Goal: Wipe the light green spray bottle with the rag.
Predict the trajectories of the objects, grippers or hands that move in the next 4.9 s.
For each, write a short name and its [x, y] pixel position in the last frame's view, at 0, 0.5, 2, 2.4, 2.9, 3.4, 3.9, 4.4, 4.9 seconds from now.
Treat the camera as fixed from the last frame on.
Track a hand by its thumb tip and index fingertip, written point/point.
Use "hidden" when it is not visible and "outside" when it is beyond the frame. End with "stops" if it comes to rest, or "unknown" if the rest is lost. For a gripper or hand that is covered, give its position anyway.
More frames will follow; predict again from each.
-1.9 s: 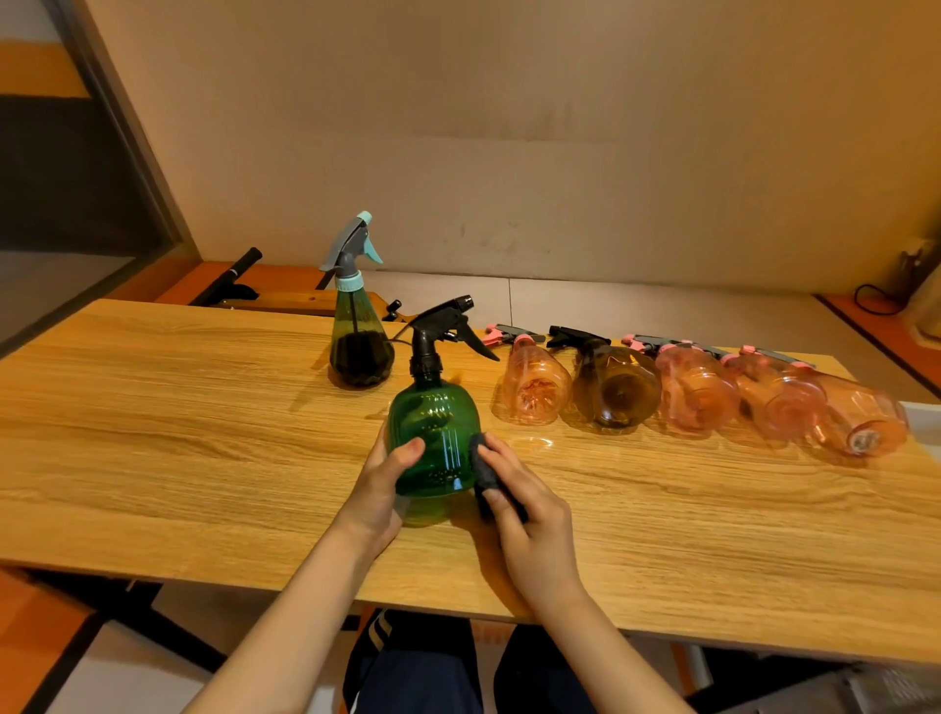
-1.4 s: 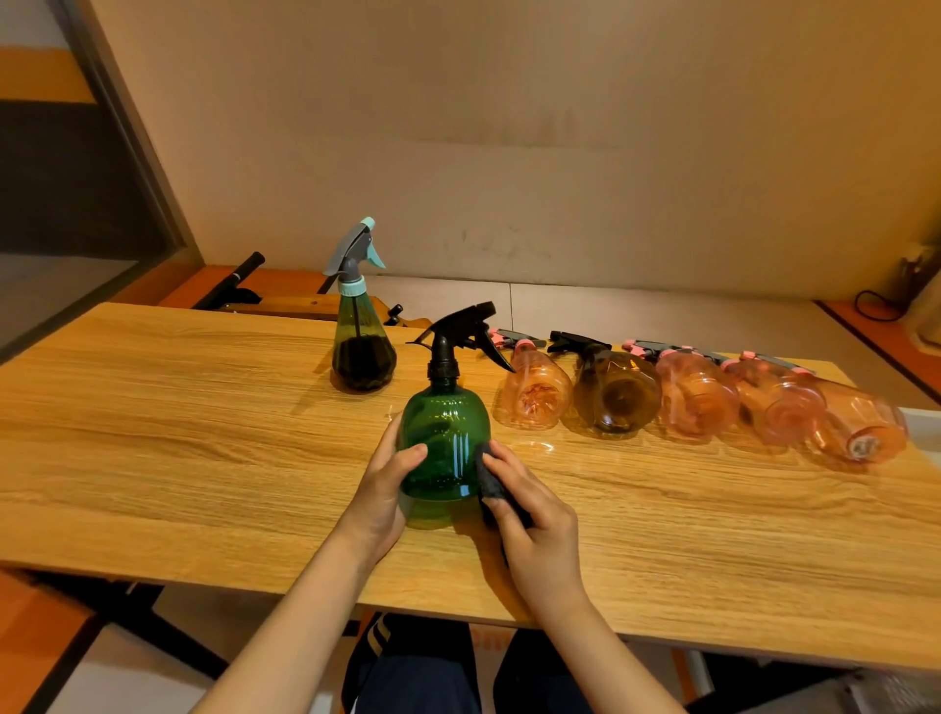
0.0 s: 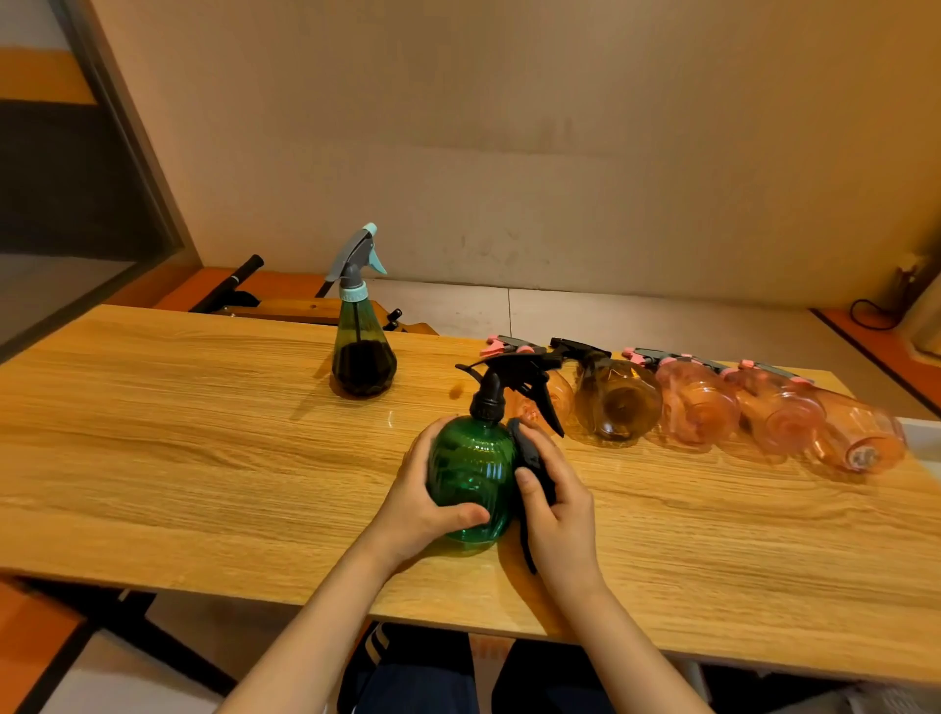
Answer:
round green spray bottle with black trigger: [475, 465] [449, 445] [471, 461] [459, 453] [439, 436] [445, 436] [459, 449] [459, 451] [441, 434]
dark rag: [529, 471] [497, 489] [529, 469] [516, 470] [490, 492] [496, 489] [499, 448] [508, 461] [494, 494]
left hand: [499, 511]/[462, 418] [447, 455]/[445, 425] [486, 503]/[461, 418] [465, 479]/[457, 431] [440, 460]/[441, 430] [457, 470]/[432, 411] [474, 488]/[443, 412] [471, 488]/[447, 416] [459, 466]/[424, 406]
right hand: [516, 468]/[519, 424] [495, 500]/[488, 451] [522, 451]/[515, 410] [508, 477]/[509, 427] [495, 501]/[481, 454] [504, 496]/[492, 450] [503, 454]/[491, 411] [502, 476]/[505, 421] [484, 495]/[493, 441]

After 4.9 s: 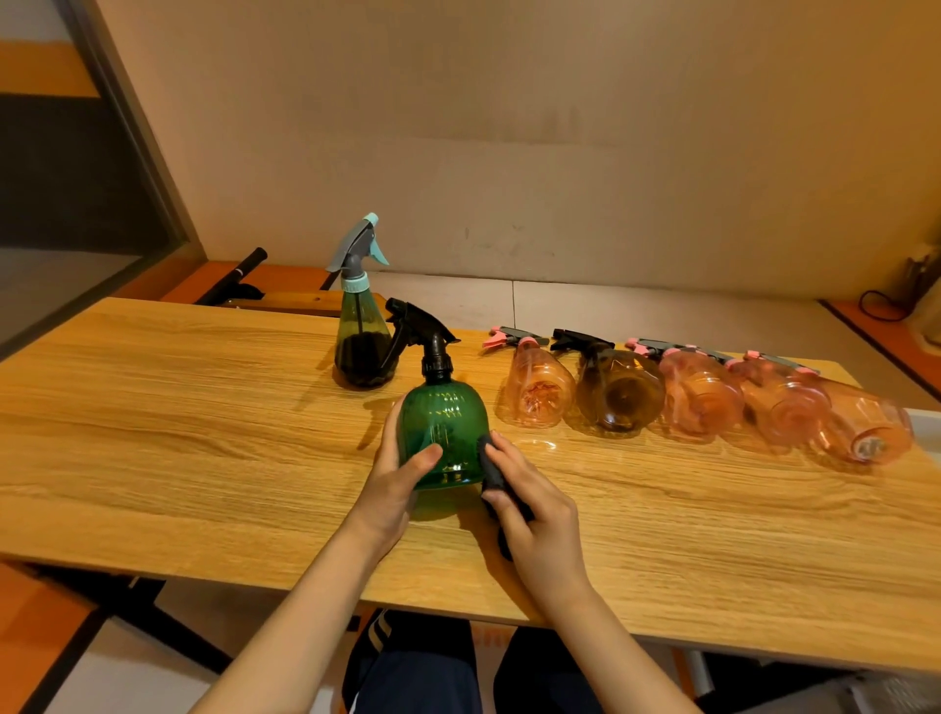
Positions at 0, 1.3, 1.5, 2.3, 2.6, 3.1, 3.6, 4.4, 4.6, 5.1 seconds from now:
round green spray bottle with black trigger: [443, 424] [455, 437] [463, 444] [444, 433] [436, 426] [445, 433] [456, 442] [437, 430] [431, 426] [434, 423]
dark rag: [496, 483] [504, 463] [501, 423] [491, 482] [484, 480] [495, 483] [492, 442] [486, 483] [476, 484] [484, 483]
left hand: [460, 455]/[426, 396] [472, 474]/[440, 396] [481, 482]/[452, 400] [447, 452]/[428, 397] [431, 443]/[424, 399] [455, 461]/[436, 400] [471, 477]/[447, 403] [441, 463]/[434, 402] [439, 458]/[431, 404] [425, 441]/[429, 412]
right hand: [485, 484]/[494, 431] [495, 463]/[498, 411] [493, 421]/[483, 374] [490, 484]/[489, 432] [488, 488]/[479, 435] [498, 488]/[492, 437] [495, 451]/[481, 404] [495, 489]/[482, 439] [490, 489]/[470, 443] [494, 493]/[478, 441]

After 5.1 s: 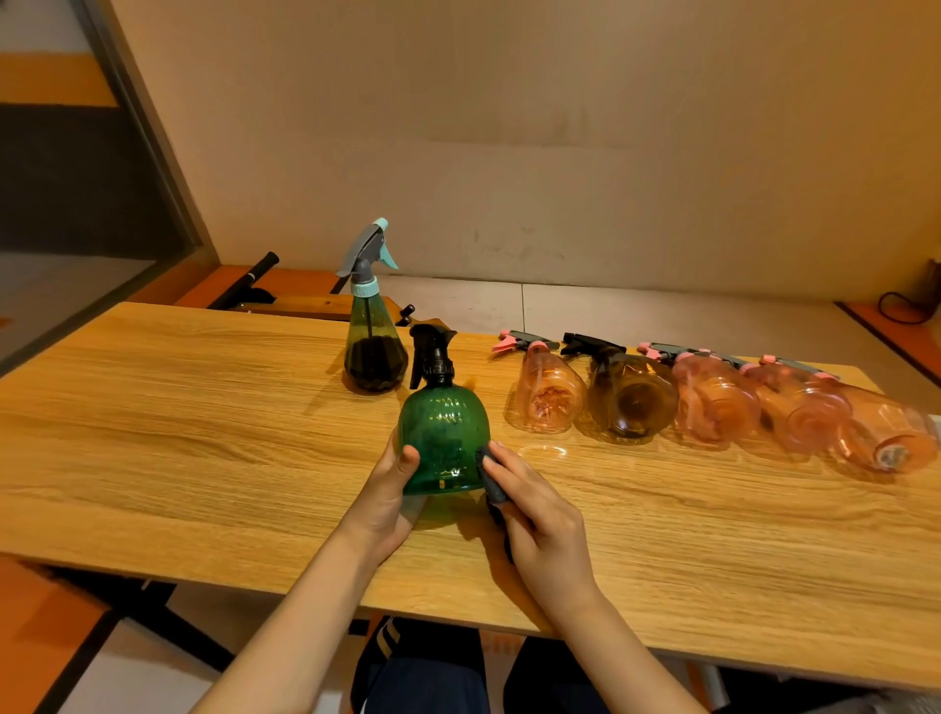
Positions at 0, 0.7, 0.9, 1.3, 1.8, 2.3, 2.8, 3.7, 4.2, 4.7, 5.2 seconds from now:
round green spray bottle with black trigger: [444, 428] [457, 430] [469, 443] [473, 446] [471, 444] [448, 424] [450, 426] [471, 447] [471, 446] [449, 422] [456, 428]
dark rag: [494, 490] [493, 486] [505, 449] [546, 444] [523, 464] [496, 492] [501, 494] [516, 430] [520, 458] [501, 489] [497, 494]
left hand: [435, 447]/[438, 417] [466, 469]/[441, 403] [481, 480]/[458, 408] [495, 488]/[462, 406] [477, 479]/[459, 410] [450, 456]/[441, 406] [451, 452]/[444, 411] [482, 491]/[462, 411] [476, 485]/[461, 413] [451, 456]/[436, 407] [476, 466]/[452, 411]
right hand: [504, 500]/[488, 447] [503, 494]/[485, 447] [510, 461]/[496, 414] [499, 476]/[476, 438] [523, 463]/[518, 411] [498, 499]/[482, 449] [506, 495]/[490, 451] [500, 427]/[498, 387] [519, 453]/[514, 412] [494, 488]/[498, 439] [490, 498]/[499, 447]

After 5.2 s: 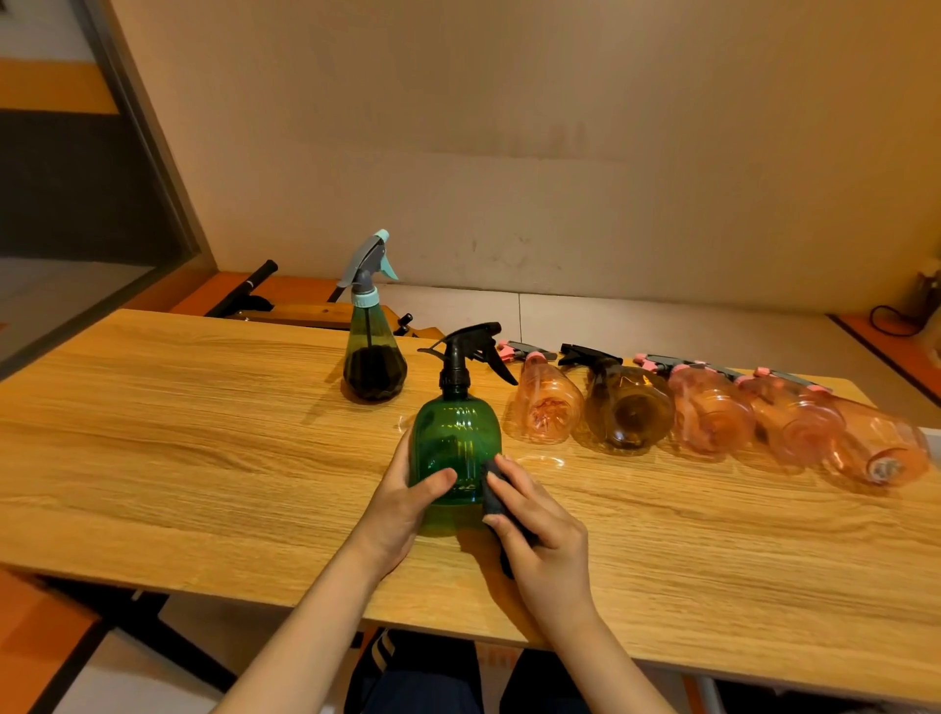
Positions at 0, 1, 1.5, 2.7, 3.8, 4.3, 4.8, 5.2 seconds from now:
round green spray bottle with black trigger: [454, 439] [450, 440] [449, 433] [466, 453] [469, 461] [466, 467] [465, 467] [450, 445]
dark rag: [496, 505] [498, 491] [495, 496] [524, 469] [520, 476] [512, 465] [521, 472] [510, 501]
left hand: [474, 477]/[451, 421] [453, 480]/[451, 430] [437, 454]/[440, 419] [468, 505]/[459, 424] [483, 500]/[457, 427] [481, 508]/[464, 435] [476, 502]/[461, 433] [470, 462]/[441, 426]
right hand: [488, 509]/[498, 458] [492, 498]/[503, 438] [492, 503]/[500, 447] [512, 478]/[516, 428] [513, 490]/[523, 434] [514, 473]/[500, 425] [515, 475]/[511, 429] [488, 515]/[502, 451]

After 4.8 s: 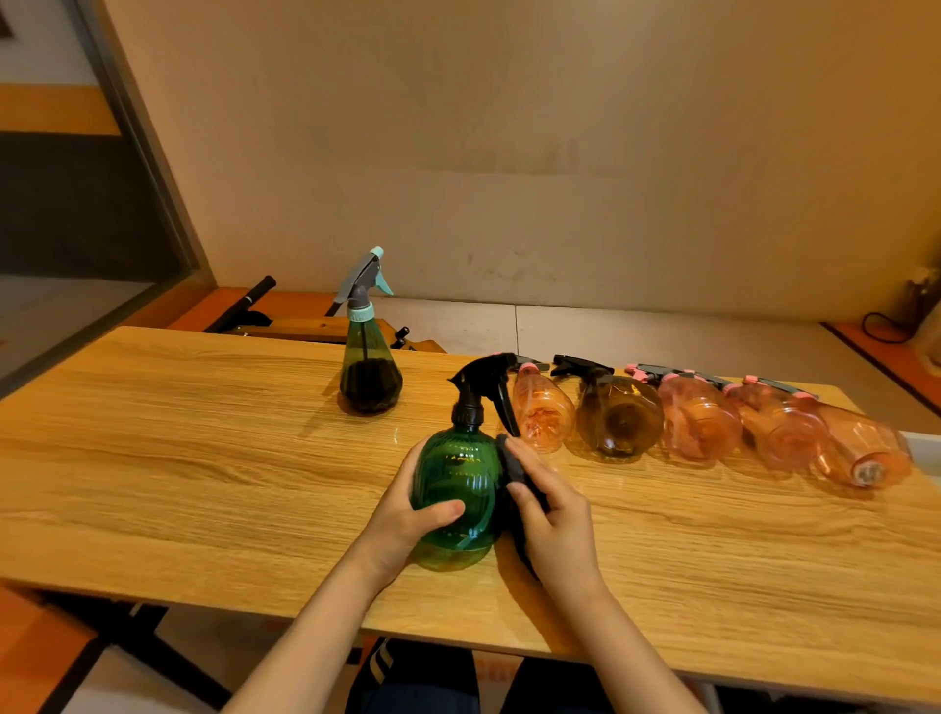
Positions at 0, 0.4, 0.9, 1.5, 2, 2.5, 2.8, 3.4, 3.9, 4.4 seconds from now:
round green spray bottle with black trigger: [459, 476] [443, 455] [433, 471] [424, 482] stops
dark rag: [513, 480] [502, 509] [504, 511] [495, 522] [512, 506] [479, 497] [479, 493] [482, 507] stops
left hand: [468, 510]/[455, 442] [463, 471]/[435, 436] [456, 456]/[381, 463] [470, 492]/[433, 422] [438, 525]/[440, 443] [438, 514]/[440, 443] stops
right hand: [507, 483]/[502, 438] [481, 523]/[494, 460] [496, 515]/[503, 465] [483, 524]/[482, 471] [507, 500]/[511, 462] [480, 501]/[476, 457] [467, 507]/[469, 460] [472, 511]/[475, 468] [469, 511]/[475, 466] [464, 522]/[472, 464]

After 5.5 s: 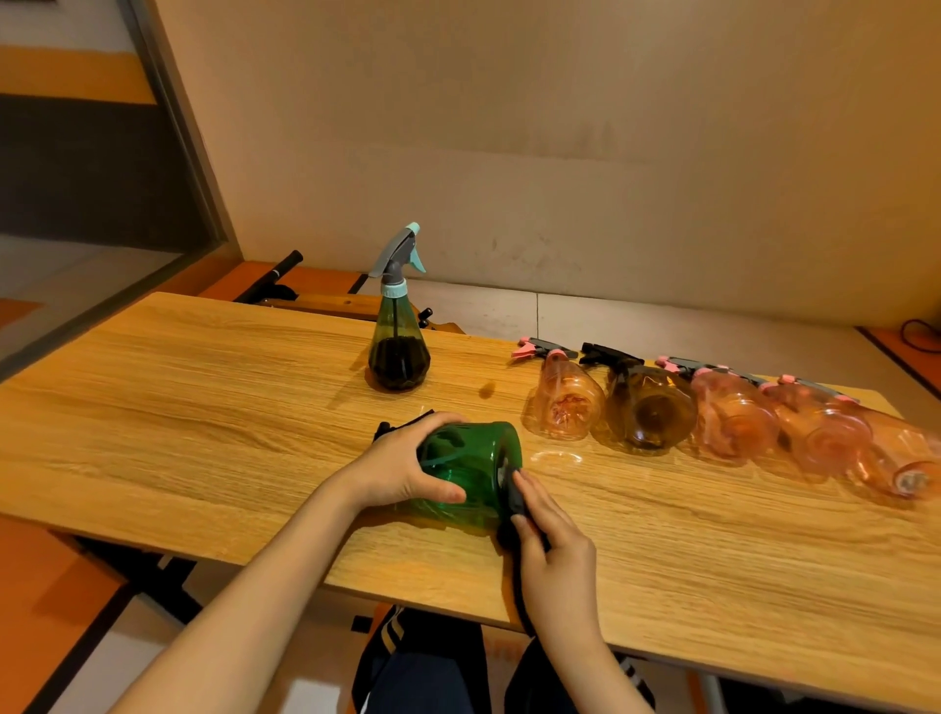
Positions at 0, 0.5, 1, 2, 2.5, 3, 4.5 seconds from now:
round green spray bottle with black trigger: [460, 461] [459, 465] [459, 463] [476, 446] [482, 465] stops
dark rag: [513, 515] [521, 514] [533, 451] [545, 490] [488, 404] [538, 386] [559, 405]
left hand: [469, 498]/[473, 423] [470, 509]/[476, 426] [430, 439]/[402, 410] [501, 488]/[457, 400] [503, 493]/[485, 423] [515, 494]/[499, 422] [504, 502]/[486, 422]
right hand: [510, 516]/[506, 467] [521, 515]/[515, 470] [529, 427]/[518, 391] [543, 490]/[529, 448] [499, 439]/[481, 392] [519, 427]/[495, 372] [595, 436]/[555, 387]

